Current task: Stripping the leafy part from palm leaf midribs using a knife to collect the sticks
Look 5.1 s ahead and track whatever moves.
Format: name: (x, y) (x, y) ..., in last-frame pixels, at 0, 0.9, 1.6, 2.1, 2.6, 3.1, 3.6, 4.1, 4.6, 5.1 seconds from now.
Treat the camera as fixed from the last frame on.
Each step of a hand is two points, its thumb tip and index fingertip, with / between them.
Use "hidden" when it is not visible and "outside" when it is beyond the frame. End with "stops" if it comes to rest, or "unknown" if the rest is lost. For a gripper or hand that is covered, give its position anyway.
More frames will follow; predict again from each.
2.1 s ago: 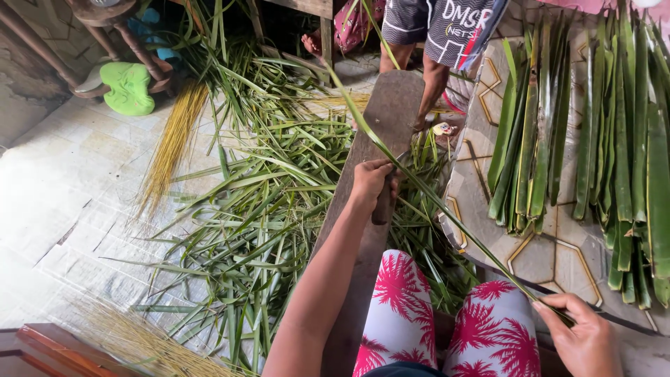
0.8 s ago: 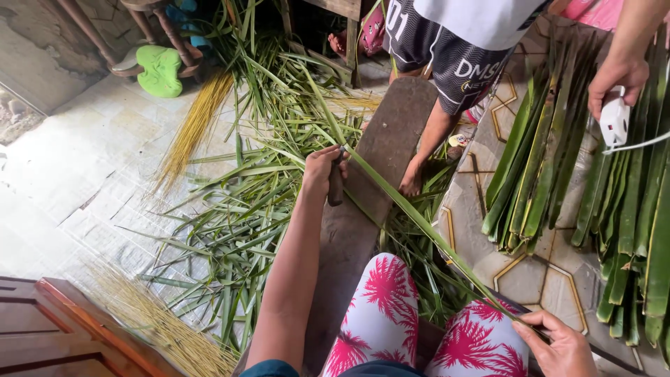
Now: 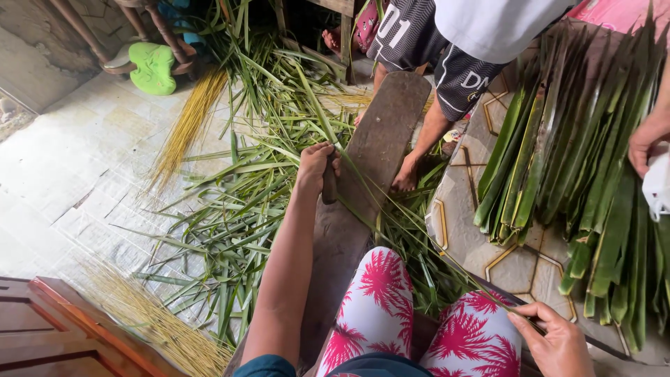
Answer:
small wooden-handled knife: (331, 171) (242, 159) (234, 149) (342, 169) (358, 176) (355, 169) (371, 177) (367, 172) (379, 176) (374, 185)
palm leaf midrib: (393, 204) (406, 242) (362, 167) (363, 120) (364, 116) (353, 97) (353, 81) (383, 139) (364, 129) (389, 163)
left hand: (330, 144)/(332, 145) (240, 136)/(244, 137) (223, 119)/(221, 120) (345, 145)/(346, 148) (369, 153)/(365, 161) (363, 147)/(363, 154) (373, 157)/(378, 153) (367, 153)/(374, 145) (378, 166)/(382, 152) (375, 168)/(380, 158)
right hand: (514, 322)/(515, 316) (578, 359)/(578, 351) (434, 234)/(428, 215) (420, 168)/(412, 169) (409, 167)/(407, 162) (411, 167)/(410, 161) (416, 168)/(413, 163) (413, 168)/(411, 162) (406, 175)/(399, 170) (402, 179)/(394, 174)

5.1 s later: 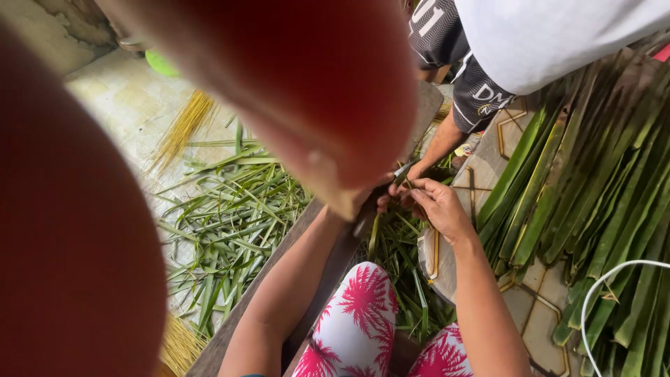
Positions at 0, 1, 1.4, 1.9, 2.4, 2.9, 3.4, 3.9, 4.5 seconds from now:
small wooden-handled knife: (383, 192) (391, 192) (392, 192) (386, 191) (384, 188) (376, 183) (378, 183) (375, 180) (372, 180)
palm leaf midrib: (402, 171) (391, 81) (382, 104) (381, 107) (377, 112) (373, 112) (378, 117) (385, 129) (395, 156)
left hand: (386, 174)/(393, 164) (400, 175)/(407, 166) (402, 177)/(409, 169) (398, 174)/(404, 166) (397, 173)/(404, 166) (389, 165)/(394, 158) (389, 164)/(396, 156) (387, 163)/(393, 155) (382, 161)/(391, 154)
right hand: (413, 190)/(405, 184) (420, 179)/(417, 177) (415, 180)/(411, 179) (418, 181)/(413, 179) (416, 182)/(411, 181) (415, 183)/(411, 182) (420, 191)/(415, 189) (436, 233)/(430, 228) (456, 296)/(455, 283)

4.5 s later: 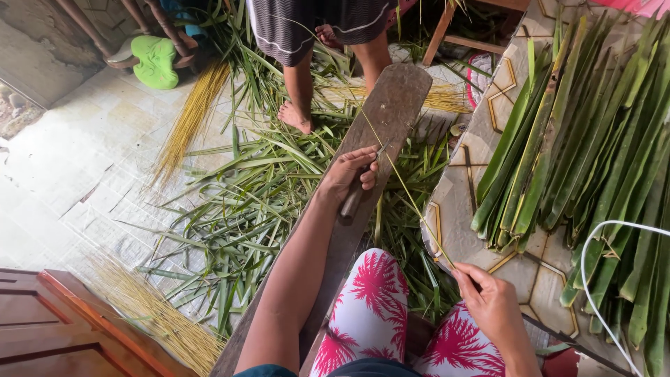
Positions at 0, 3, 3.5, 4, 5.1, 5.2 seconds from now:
small wooden-handled knife: (363, 175) (335, 160) (293, 153) (314, 167) (385, 187) (384, 186)
palm leaf midrib: (382, 149) (450, 250) (441, 245) (433, 240) (384, 101) (379, 103)
left hand: (370, 155)/(378, 147) (339, 132)/(343, 128) (292, 128)/(292, 119) (292, 132)/(318, 130) (398, 170)/(410, 157) (398, 169)/(410, 158)

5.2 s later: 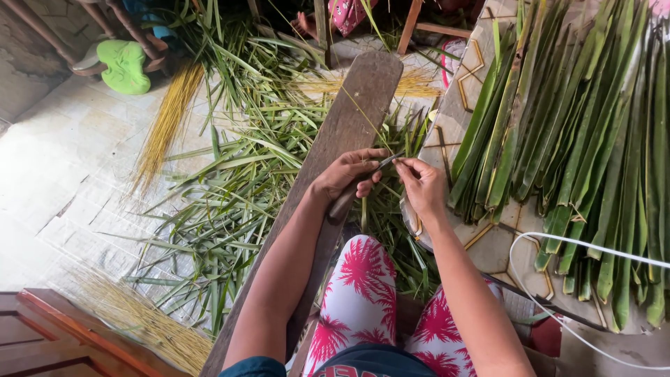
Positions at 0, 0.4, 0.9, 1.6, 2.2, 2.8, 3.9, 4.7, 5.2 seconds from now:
small wooden-handled knife: (362, 180) (362, 180) (363, 177) (351, 168) (335, 160) (322, 159) (316, 160) (304, 156) (297, 160)
palm leaf midrib: (350, 96) (346, 97) (346, 97) (334, 100) (338, 116) (351, 147) (404, 206) (447, 240) (456, 251)
left hand: (375, 163)/(386, 150) (374, 162)/(383, 153) (374, 160)/(381, 153) (358, 147)/(363, 140) (341, 136)/(345, 129) (325, 135)/(331, 127) (318, 137)/(324, 128) (304, 133)/(309, 123) (294, 132)/(300, 122)
right hand: (396, 166)/(394, 162) (395, 166)/(392, 164) (393, 167)/(392, 160) (391, 170)/(388, 164) (403, 189)/(400, 184) (441, 245)/(439, 234) (529, 334)/(527, 317) (613, 351)/(602, 325) (627, 364)/(609, 334)

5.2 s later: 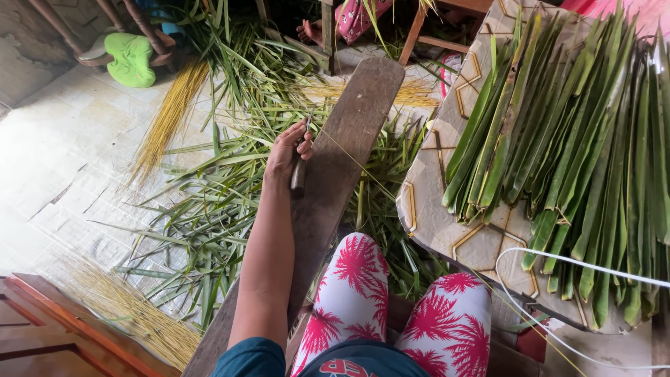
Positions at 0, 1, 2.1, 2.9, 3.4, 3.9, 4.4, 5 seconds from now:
small wooden-handled knife: (301, 153) (308, 162) (378, 190) (382, 200) (382, 203) (384, 199) (371, 180) (378, 195)
palm leaf midrib: (450, 249) (388, 177) (397, 96) (380, 107) (378, 119) (381, 120) (373, 124) (379, 121)
left hand: (301, 126)/(307, 116) (312, 125)/(310, 105) (383, 174)/(390, 155) (395, 190)/(406, 179) (397, 191)/(404, 181) (397, 187)/(404, 180) (378, 163)/(384, 155) (392, 181)/(400, 175)
right hand: (608, 367)/(591, 338) (464, 300)/(450, 290) (430, 211)/(425, 204) (420, 201)/(416, 198) stops

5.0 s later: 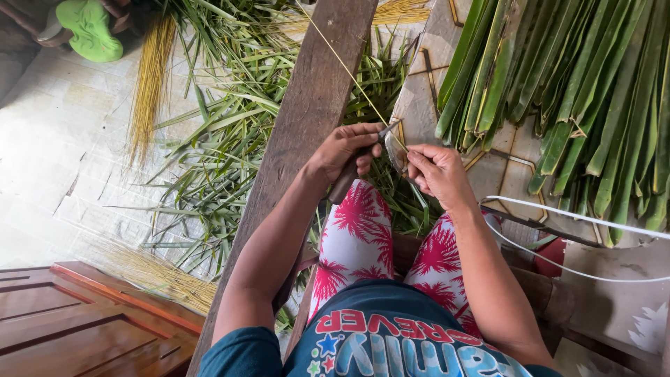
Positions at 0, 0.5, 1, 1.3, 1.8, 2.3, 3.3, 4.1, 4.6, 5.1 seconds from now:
small wooden-handled knife: (360, 155) (339, 141) (355, 152) (339, 136) (371, 161) (366, 152) (384, 170) (392, 180) (345, 137) (357, 156)
palm leaf midrib: (343, 65) (334, 68) (339, 64) (328, 62) (345, 56) (340, 58) (536, 95) (572, 146) hidden hidden
left hand: (374, 136)/(382, 126) (342, 109)/(347, 95) (365, 129)/(372, 119) (341, 110)/(346, 97) (384, 142)/(391, 134) (371, 126)/(372, 123) (392, 173)/(408, 168) (393, 181)/(412, 175) (350, 117)/(357, 104) (367, 138)/(372, 140)
right hand: (411, 153)/(402, 150) (409, 155)/(400, 151) (408, 155)/(400, 151) (407, 156)/(400, 153) (409, 153)/(405, 152) (400, 160)/(396, 165) (594, 128)/(584, 124) (490, 163)/(485, 156) unknown

